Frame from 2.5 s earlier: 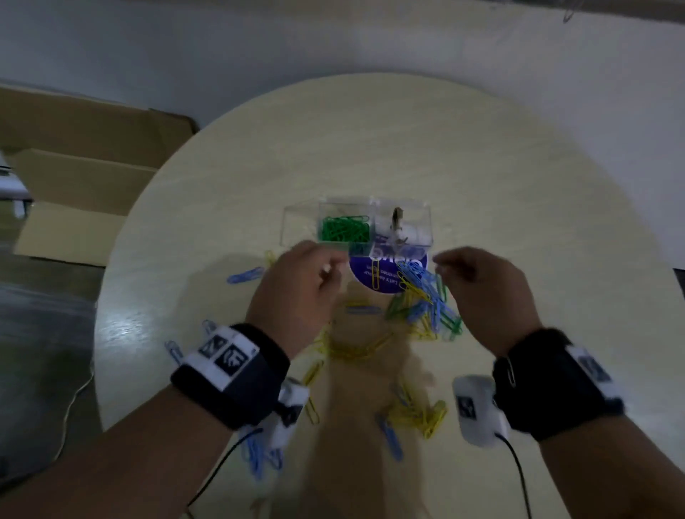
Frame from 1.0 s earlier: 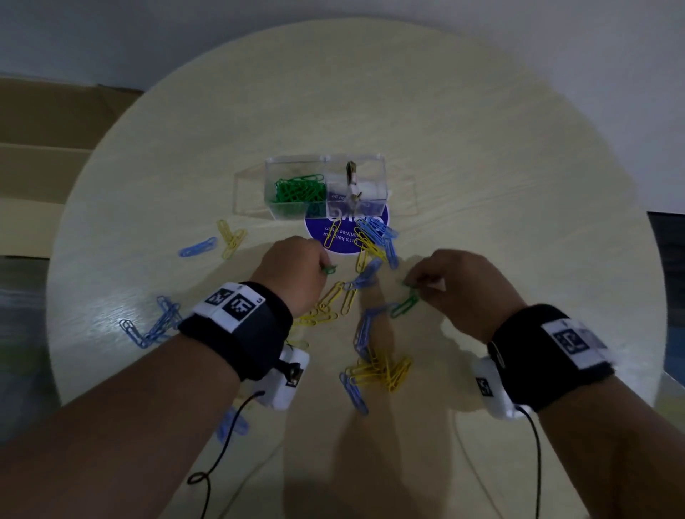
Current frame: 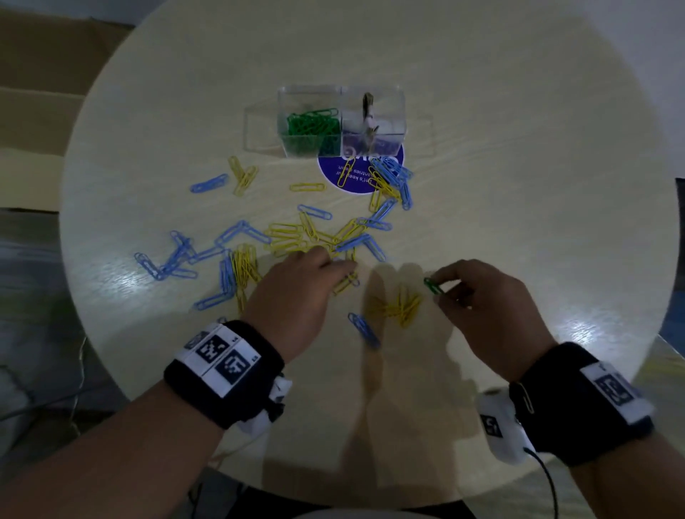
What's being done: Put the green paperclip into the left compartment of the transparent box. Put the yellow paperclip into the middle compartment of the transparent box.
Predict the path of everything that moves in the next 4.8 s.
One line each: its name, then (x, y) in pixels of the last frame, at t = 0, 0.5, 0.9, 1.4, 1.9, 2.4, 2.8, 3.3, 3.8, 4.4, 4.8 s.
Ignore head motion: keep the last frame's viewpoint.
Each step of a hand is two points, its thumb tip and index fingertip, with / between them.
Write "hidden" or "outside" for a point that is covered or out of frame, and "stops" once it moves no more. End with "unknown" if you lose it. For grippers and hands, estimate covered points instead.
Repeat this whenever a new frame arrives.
green paperclip: hidden hidden hidden (239, 272) (164, 241) (275, 93) hidden hidden hidden hidden hidden
green paperclips: (433, 286) (411, 329) (394, 346) (362, 269) (382, 198) (345, 92) hidden hidden hidden hidden hidden
bunch of yellow paperclips: hidden hidden hidden hidden hidden hidden hidden (342, 167) (342, 167) (353, 180) (310, 193)
cluster of blue paperclips: hidden hidden hidden hidden hidden hidden hidden (387, 211) (412, 214) hidden hidden
left hand: (323, 294)/(354, 266) (299, 349)/(347, 321) (319, 309)/(361, 287) (230, 290)/(245, 250) (162, 251)/(172, 235) (278, 107)/(270, 95) (293, 178)/(300, 168) (289, 273)/(282, 229) (293, 197)/(308, 193) (239, 174)/(247, 180) (251, 187)/(244, 182)
right hand: (441, 300)/(433, 285) (418, 341)/(409, 338) (408, 354)/(397, 352) (383, 280)/(374, 275) (387, 217)/(384, 197) (344, 123)/(348, 106) (378, 164)/(375, 152) (367, 293)/(382, 241) (419, 221)/(421, 209) (369, 185)/(357, 183) (329, 198)/(313, 188)

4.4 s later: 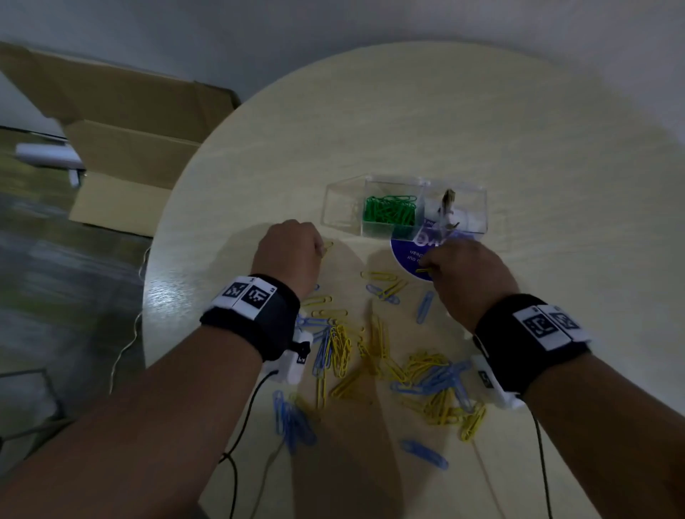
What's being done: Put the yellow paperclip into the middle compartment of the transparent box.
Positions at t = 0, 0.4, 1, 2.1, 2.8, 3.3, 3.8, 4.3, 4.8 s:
bunch of yellow paperclips: (325, 248) (324, 255) (325, 263) (430, 212) (431, 222) stops
bunch of yellow paperclips: (425, 269) (383, 278) (384, 281) (492, 215) hidden hidden hidden hidden hidden
bunch of yellow paperclips: hidden hidden hidden hidden hidden hidden (390, 332) (393, 328) (404, 313)
left hand: (314, 248)/(321, 253) (325, 262)/(317, 254) (314, 262)/(312, 262) (426, 184)/(431, 184) (320, 358)/(331, 341) (291, 360)/(281, 353) (278, 322)/(279, 320) (274, 289)/(283, 288) (313, 310)/(315, 308)
right hand: (439, 274)/(426, 268) (400, 284)/(384, 270) (401, 285)/(395, 281) (491, 234)/(494, 226) (439, 321)/(432, 304) (406, 343)/(431, 305) (387, 341)/(394, 329) (403, 330)/(392, 323) (409, 313)/(400, 305)

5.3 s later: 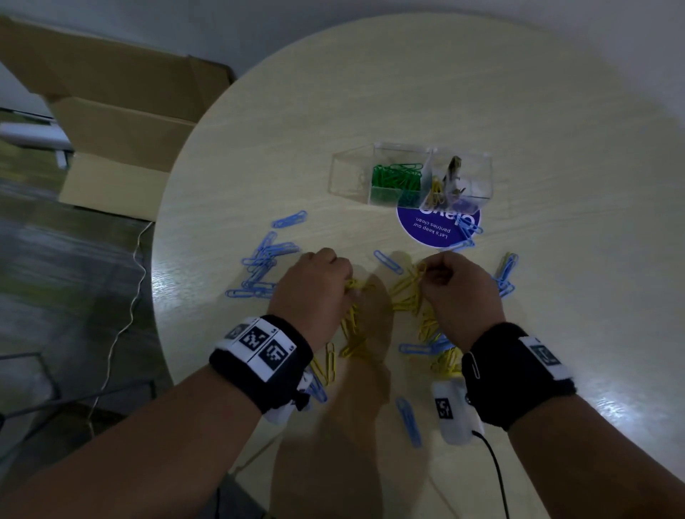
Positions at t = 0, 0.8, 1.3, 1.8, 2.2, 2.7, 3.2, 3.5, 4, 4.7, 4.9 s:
bunch of yellow paperclips: (352, 285) (360, 276) (403, 219) (452, 154) (447, 174) hidden hidden hidden hidden hidden hidden
bunch of yellow paperclips: (412, 278) (401, 279) (482, 250) (529, 232) (504, 188) (445, 172) hidden hidden hidden hidden hidden
bunch of yellow paperclips: hidden hidden hidden hidden hidden (346, 309) (346, 309) (345, 309) (335, 304) (318, 303) (320, 302)
bunch of yellow paperclips: hidden hidden hidden hidden hidden hidden (399, 274) (399, 274) (396, 272) (358, 358) (361, 354)
left hand: (358, 292)/(345, 282) (342, 284)/(345, 280) (357, 273)/(350, 266) (450, 159)/(440, 169) (407, 158)/(421, 137) (333, 258)/(342, 244) (316, 356)/(318, 322) (323, 316)/(336, 297) (318, 314)/(320, 307) (288, 328)/(289, 328) (291, 327)/(294, 322)
right hand: (425, 282)/(419, 274) (414, 299)/(413, 291) (481, 265)/(482, 247) (528, 234)/(529, 218) (504, 191)/(509, 179) (480, 165)/(476, 160) (446, 344)/(441, 318) (417, 294)/(415, 269) (407, 295)/(408, 277) (380, 381)/(373, 367) (383, 391)/(379, 373)

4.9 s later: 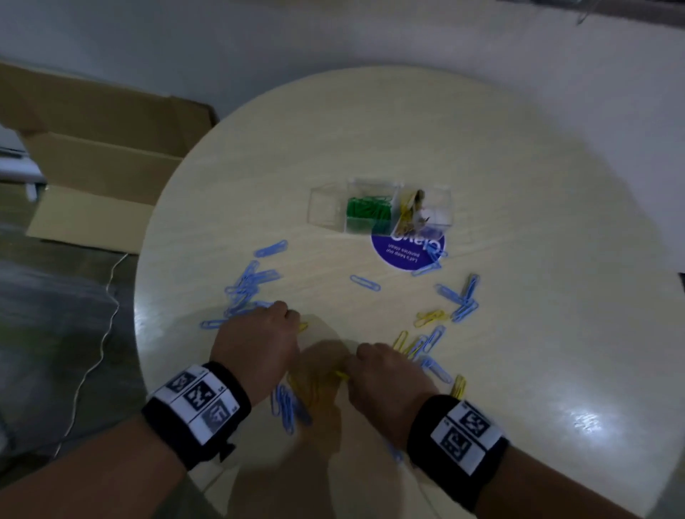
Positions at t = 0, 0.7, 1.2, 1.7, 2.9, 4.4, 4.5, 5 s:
bunch of yellow paperclips: (302, 326) (323, 317) (413, 189) (410, 205) hidden hidden hidden hidden
bunch of yellow paperclips: (342, 375) (353, 379) (430, 303) (432, 192) hidden hidden hidden hidden
bunch of yellow paperclips: hidden hidden hidden hidden (253, 343) (308, 355) (302, 356) (296, 362)
left hand: (274, 353)/(277, 347) (315, 331)/(316, 323) (413, 197)/(406, 193) (362, 206)/(366, 196) (237, 355)/(237, 357) (293, 375)/(297, 364) (293, 375)/(294, 364) (282, 372)/(286, 365)
right hand: (365, 409)/(360, 392) (377, 375)/(364, 368) (436, 319)/(431, 314) (435, 205)/(438, 208) (385, 451)/(384, 414) (426, 374)/(418, 362) (434, 388)/(425, 374) (447, 394)/(436, 374)

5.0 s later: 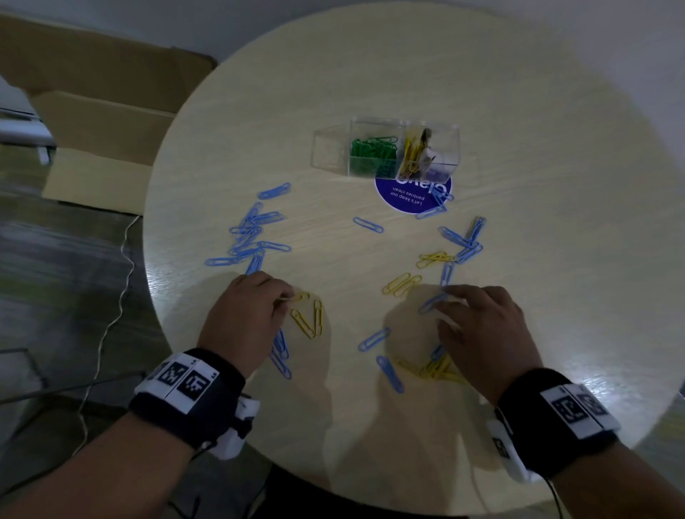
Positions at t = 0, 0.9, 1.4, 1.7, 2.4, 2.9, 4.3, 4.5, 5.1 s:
bunch of yellow paperclips: (299, 296) (313, 325) (324, 307) (396, 166) (417, 138) hidden hidden hidden hidden
bunch of yellow paperclips: (401, 285) (404, 297) (408, 309) (446, 262) (440, 126) hidden hidden hidden hidden
bunch of yellow paperclips: hidden hidden hidden (474, 301) (474, 301) (474, 301) (474, 301) (453, 304) (408, 279)
bunch of yellow paperclips: hidden hidden hidden hidden (441, 357) (441, 357) (452, 351) (459, 355) (483, 324)
left hand: (286, 306)/(289, 299) (296, 326)/(294, 325) (315, 322)/(309, 314) (392, 189)/(388, 185) (365, 150)/(368, 145) (359, 341)/(380, 329) (378, 318)/(396, 311) (405, 305)/(417, 302) (379, 291)/(369, 289)
right hand: (446, 327)/(436, 310) (413, 308)/(411, 299) (416, 315)/(412, 310) (458, 279)/(457, 268) (442, 137)/(445, 132) (473, 274)/(471, 266) (467, 372)/(451, 341) (469, 365)/(460, 355) (476, 337)/(475, 335)

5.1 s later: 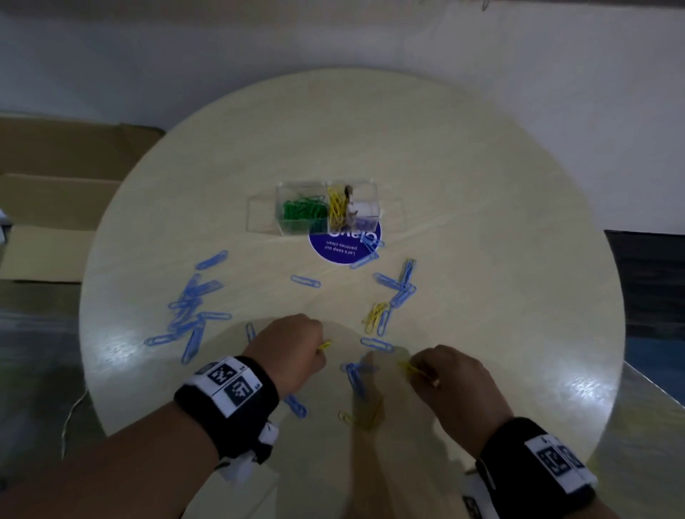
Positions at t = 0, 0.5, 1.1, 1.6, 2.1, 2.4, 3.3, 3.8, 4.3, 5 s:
bunch of yellow paperclips: (324, 345) (331, 182) hidden hidden hidden hidden hidden hidden hidden hidden
bunch of yellow paperclips: (415, 370) (418, 278) (342, 188) hidden hidden hidden hidden hidden hidden hidden
bunch of yellow paperclips: (375, 317) (375, 317) (375, 317) (375, 317) (376, 320) (355, 293) (321, 355) (298, 394) (297, 394) (335, 194)
bunch of yellow paperclips: hidden hidden (372, 413) (372, 413) (372, 413) (372, 413) (374, 416) (351, 419) (349, 414) (388, 242)
cluster of blue paperclips: (398, 284) (398, 284) (398, 284) (398, 284) (426, 292) (428, 290) (432, 284) (432, 284) (432, 284) hidden
left hand: (319, 348)/(309, 347) (329, 202)/(327, 208) (300, 209)/(298, 199) (364, 312)/(381, 293) (374, 303)/(383, 298) (349, 301)/(358, 283) (325, 380)/(341, 363) (292, 403)/(295, 393) (288, 394)/(290, 392) (338, 192)/(326, 178)
right hand: (412, 384)/(412, 381) (415, 295)/(420, 294) (339, 189)/(349, 189) (419, 314)/(412, 284) (440, 315)/(439, 301) (428, 273)/(422, 262) (393, 420)/(376, 410) (366, 423)/(364, 420) (361, 425)/(352, 421) (398, 258)/(398, 249)

